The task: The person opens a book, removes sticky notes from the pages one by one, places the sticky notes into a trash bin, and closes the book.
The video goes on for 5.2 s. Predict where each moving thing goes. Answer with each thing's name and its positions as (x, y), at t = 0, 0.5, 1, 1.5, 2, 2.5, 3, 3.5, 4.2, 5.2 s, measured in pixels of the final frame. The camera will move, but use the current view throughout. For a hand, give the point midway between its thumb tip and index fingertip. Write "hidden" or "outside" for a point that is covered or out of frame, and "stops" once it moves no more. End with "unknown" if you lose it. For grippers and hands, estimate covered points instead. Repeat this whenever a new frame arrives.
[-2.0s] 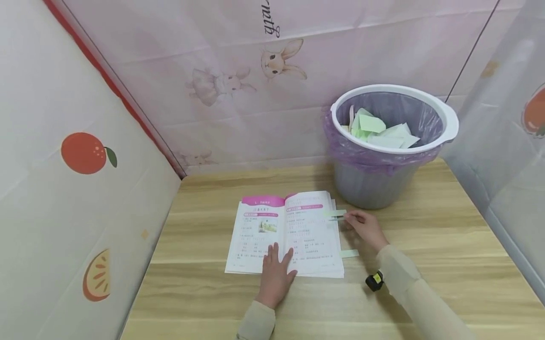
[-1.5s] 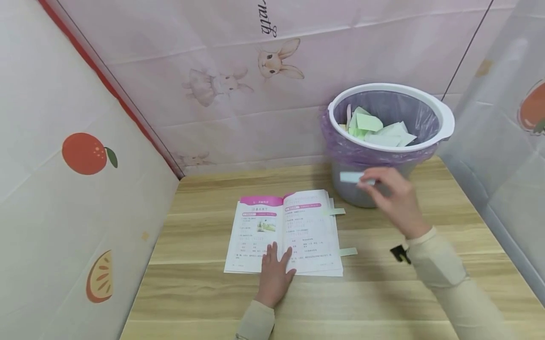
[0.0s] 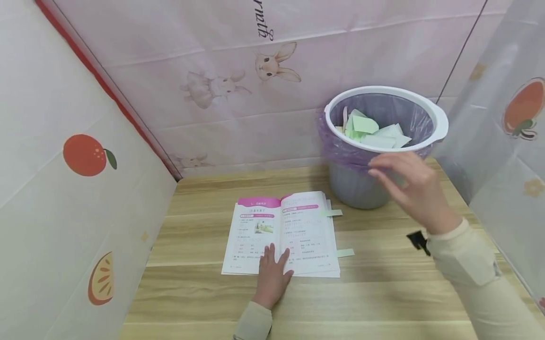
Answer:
pale green sticky strip: (331, 212) (331, 212) (327, 213) (327, 212) (327, 212) (326, 211) (325, 208) (339, 188) (383, 134) hidden
right hand: (368, 167) (334, 212) (326, 212) (326, 213) (328, 210) (328, 208) (328, 206) (342, 192) (387, 140) (387, 138)

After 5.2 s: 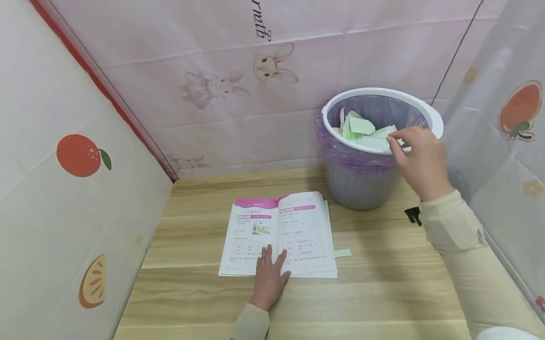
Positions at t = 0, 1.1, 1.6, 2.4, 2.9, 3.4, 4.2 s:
left hand: (284, 260) (283, 259) (282, 259) (283, 266) (300, 283) (272, 251) (281, 245)
right hand: (384, 139) (330, 248) (315, 254) (281, 259) (272, 259) (274, 266) (287, 282)

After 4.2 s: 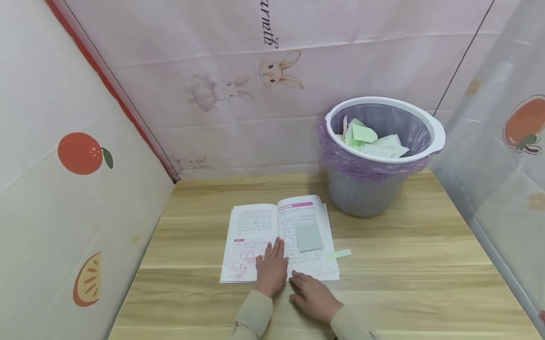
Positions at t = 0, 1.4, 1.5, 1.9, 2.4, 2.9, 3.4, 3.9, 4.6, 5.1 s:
pale green sticky strip: (340, 254) (333, 257) (333, 257) (334, 254) (334, 251) (346, 227) (386, 134) (383, 141) hidden hidden
left hand: (281, 249) (291, 258) stops
right hand: (286, 287) (335, 260) (334, 259) (332, 255) (334, 249) (344, 228) (383, 141) (378, 140) (315, 220) (304, 248)

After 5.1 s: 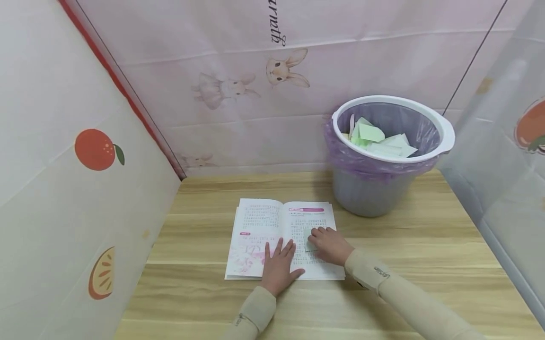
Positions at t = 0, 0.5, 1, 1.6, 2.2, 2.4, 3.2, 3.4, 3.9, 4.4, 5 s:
pale green square sticky note: (313, 242) (314, 233) (314, 229) (320, 223) (328, 220) (330, 219) (331, 209) (334, 184) (392, 124) hidden hidden
right hand: (309, 247) (312, 233) (317, 226) (327, 222) (334, 217) (335, 216) (338, 207) (350, 183) (399, 129) (390, 153) (335, 243)

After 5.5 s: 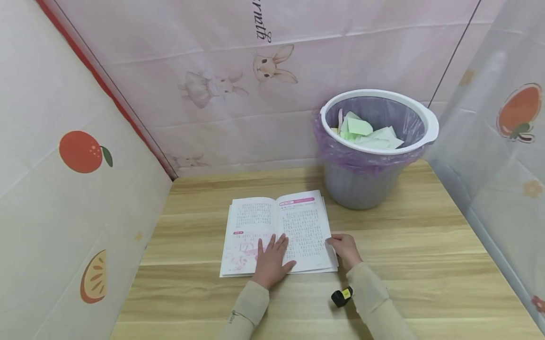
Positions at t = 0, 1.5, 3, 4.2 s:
teal-covered workbook: (278, 234) (251, 227) (258, 238) (292, 220)
left hand: (288, 250) (273, 253) (275, 255) (285, 236)

